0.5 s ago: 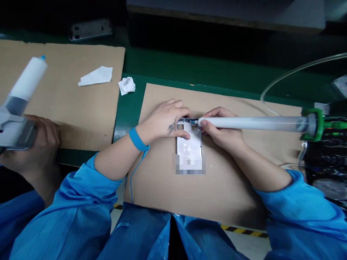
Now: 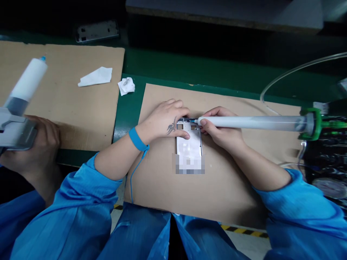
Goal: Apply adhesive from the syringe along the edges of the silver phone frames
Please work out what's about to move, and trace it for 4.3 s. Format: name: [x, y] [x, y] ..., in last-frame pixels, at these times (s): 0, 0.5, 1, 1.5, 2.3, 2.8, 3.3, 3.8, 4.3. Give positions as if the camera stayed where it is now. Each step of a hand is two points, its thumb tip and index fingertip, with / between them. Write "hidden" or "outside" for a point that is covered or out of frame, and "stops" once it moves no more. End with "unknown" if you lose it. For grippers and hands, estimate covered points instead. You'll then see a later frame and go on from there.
white adhesive syringe with green cap and hose: [258, 122] [256, 123] [254, 124] [254, 122] [257, 122] [237, 150] [214, 94] [157, 67] [171, 73]
silver phone frame: [189, 145] [189, 145] [189, 144] [190, 144] [190, 144] [189, 132] [242, 60] [242, 60] hidden
silver phone frame: [97, 31] [97, 31] [97, 31] [97, 31] [97, 31] [97, 31] [97, 31] [124, 45] [143, 69]
left hand: [193, 141]/[186, 120] [191, 140]/[187, 120] [190, 140]/[189, 120] [192, 142]/[189, 119] [195, 141]/[188, 120] [180, 103]/[169, 88] [175, 141]/[175, 98] [176, 142]/[176, 110] [178, 137]/[176, 109]
right hand: [196, 119]/[204, 120] [196, 118]/[204, 118] [194, 119]/[201, 118] [194, 119]/[203, 117] [196, 118]/[204, 118] [199, 134]/[197, 115] [200, 77]/[204, 60] [145, 69]/[144, 48] [160, 78]/[158, 59]

